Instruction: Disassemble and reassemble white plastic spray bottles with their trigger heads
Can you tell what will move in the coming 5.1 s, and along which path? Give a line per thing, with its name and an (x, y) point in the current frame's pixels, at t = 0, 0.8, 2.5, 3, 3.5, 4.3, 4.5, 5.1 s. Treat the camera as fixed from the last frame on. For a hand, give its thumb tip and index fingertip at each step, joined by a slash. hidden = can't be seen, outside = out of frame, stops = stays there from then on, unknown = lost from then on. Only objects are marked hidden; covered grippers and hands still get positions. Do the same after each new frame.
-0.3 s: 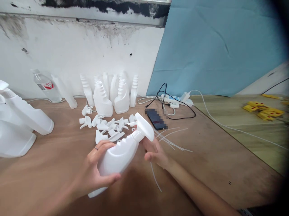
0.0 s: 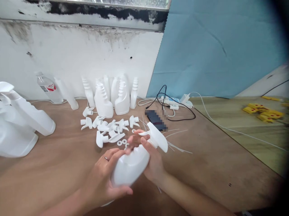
white spray bottle with trigger head: (131, 165) (112, 145) hidden (46, 133) stops
white plastic bottle: (67, 94) (67, 94) (67, 94) (67, 92) (73, 105) (84, 130) (63, 122) (66, 124)
left hand: (130, 191)/(126, 153) (111, 160)/(107, 138) unknown
right hand: (141, 137)/(136, 132) (134, 151)/(129, 129) (151, 135)/(149, 133) (156, 134)/(154, 132) (157, 132)/(154, 130) (142, 139)/(138, 140) (136, 148)/(131, 146) (132, 153)/(129, 153)

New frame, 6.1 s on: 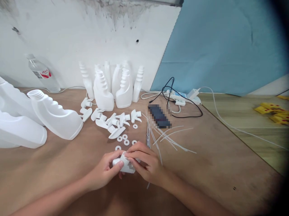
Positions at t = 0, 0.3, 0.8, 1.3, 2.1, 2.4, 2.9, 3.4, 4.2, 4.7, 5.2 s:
white trigger spray head: (124, 164) (124, 162) (123, 163) (123, 163) (123, 158) (121, 158) (122, 158) (122, 159) (124, 161) (125, 163) (127, 165)
thin translucent dip tube: (176, 131) (176, 131) (176, 131) (176, 131) (176, 131) (171, 132) (187, 119) (157, 131) (147, 133) (138, 134) (152, 134)
left hand: (125, 163)/(131, 163) (124, 162)/(130, 158) (124, 165)/(130, 161) (123, 167)/(129, 162) (123, 157)/(127, 159) (121, 156)/(126, 158) (122, 158)/(125, 159) (123, 159)/(130, 157) (124, 161)/(131, 156) (125, 163)/(131, 156) (124, 165)/(128, 167)
right hand: (132, 159)/(124, 158) (135, 159)/(126, 158) (135, 166)/(127, 164) (142, 163)/(129, 165) (162, 133)/(157, 132) (179, 131)/(171, 129) (172, 124)/(173, 124) (137, 142)/(139, 143) (138, 145)/(140, 146) (131, 148)/(130, 150) (129, 150)/(132, 153)

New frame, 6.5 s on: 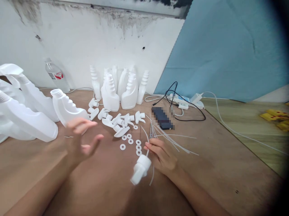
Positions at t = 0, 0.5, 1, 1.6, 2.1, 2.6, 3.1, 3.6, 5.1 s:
white plastic bottle: (69, 110) (82, 120) (103, 133) (122, 158) (124, 165) (119, 170) (119, 171) (118, 168) (62, 113)
white trigger spray head: (141, 169) (264, 123) (231, 115) (193, 104) (146, 109) (136, 117) (138, 117) (135, 115) (41, 81)
thin translucent dip tube: (147, 139) (172, 117) (191, 97) (155, 119) hidden hidden hidden hidden hidden
left hand: (101, 136)/(94, 124) (88, 122)/(77, 109) (104, 140)/(105, 125) (128, 157)/(132, 138) (128, 157)/(130, 138) (122, 156)/(127, 139) (121, 155)/(125, 135) (121, 152)/(123, 130) (72, 115)/(42, 101)
right hand: (148, 149)/(145, 147) (196, 113)/(191, 114) (222, 89)/(218, 93) (145, 127)/(138, 126) (142, 123)/(126, 114) (130, 131)/(122, 122) (127, 127)/(121, 129) (130, 124)/(122, 127) (150, 112)/(144, 106)

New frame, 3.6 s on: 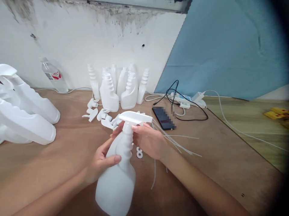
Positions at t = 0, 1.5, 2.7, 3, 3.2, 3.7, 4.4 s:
white plastic bottle: (117, 174) (58, 114) (53, 114) stops
white trigger spray head: (134, 119) (34, 82) (17, 79) (27, 79) stops
white trigger spray head: (121, 133) (121, 133) (121, 133) (121, 133) (121, 133) (123, 133) (124, 144)
white ring washer: (139, 149) (139, 149) (139, 149) (139, 149) (139, 149) (140, 149) (139, 136)
left hand: (120, 156)/(123, 132) (68, 117)/(35, 103) (71, 116)/(46, 98) (106, 107)/(96, 92) (122, 121)/(122, 114) (120, 134)/(118, 126) (120, 138)/(119, 138)
right hand: (129, 128)/(121, 131) (150, 114)/(145, 107) (171, 110)/(167, 99) (188, 105)/(182, 96) (206, 101)/(201, 94) (143, 149)/(140, 147) (143, 135)/(138, 134)

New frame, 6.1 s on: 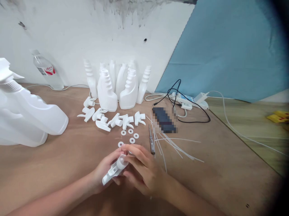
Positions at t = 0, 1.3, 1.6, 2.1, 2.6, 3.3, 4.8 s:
thin translucent dip tube: hidden (153, 166) (146, 165) (168, 176) (178, 139) (164, 136) (188, 184)
small clear-handled screwdriver: (152, 143) (147, 143) (139, 144) stops
right hand: (128, 173)/(122, 158) (152, 144)/(157, 147) (147, 148)/(153, 152) (154, 159)/(156, 161) (171, 142)/(175, 143) (160, 141)/(157, 139) (133, 164)/(129, 166)

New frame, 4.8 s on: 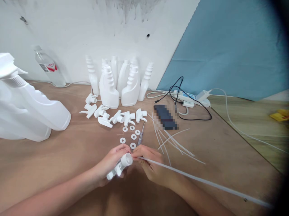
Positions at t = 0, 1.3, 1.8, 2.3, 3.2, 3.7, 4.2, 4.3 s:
white trigger spray head: (120, 166) (119, 166) (118, 166) (138, 170) (160, 150) outside outside outside
white plastic bottle: (93, 76) (93, 76) (93, 76) (93, 76) (90, 75) (113, 113) (122, 141) (123, 142)
thin translucent dip tube: (190, 176) (183, 166) (183, 178) (154, 136) (173, 127) (182, 109) (225, 85) (224, 85)
left hand: (132, 148)/(128, 153) (130, 147)/(128, 152) (129, 146)/(127, 153) (129, 142)/(143, 152) (95, 86)/(90, 83) (111, 127)/(105, 113) (117, 148)/(115, 136) (117, 150)/(116, 137)
right hand: (136, 158)/(132, 160) (132, 159)/(131, 159) (133, 168)/(125, 164) (140, 159)/(134, 163) (163, 146)/(165, 141) (265, 95)/(257, 80) unknown

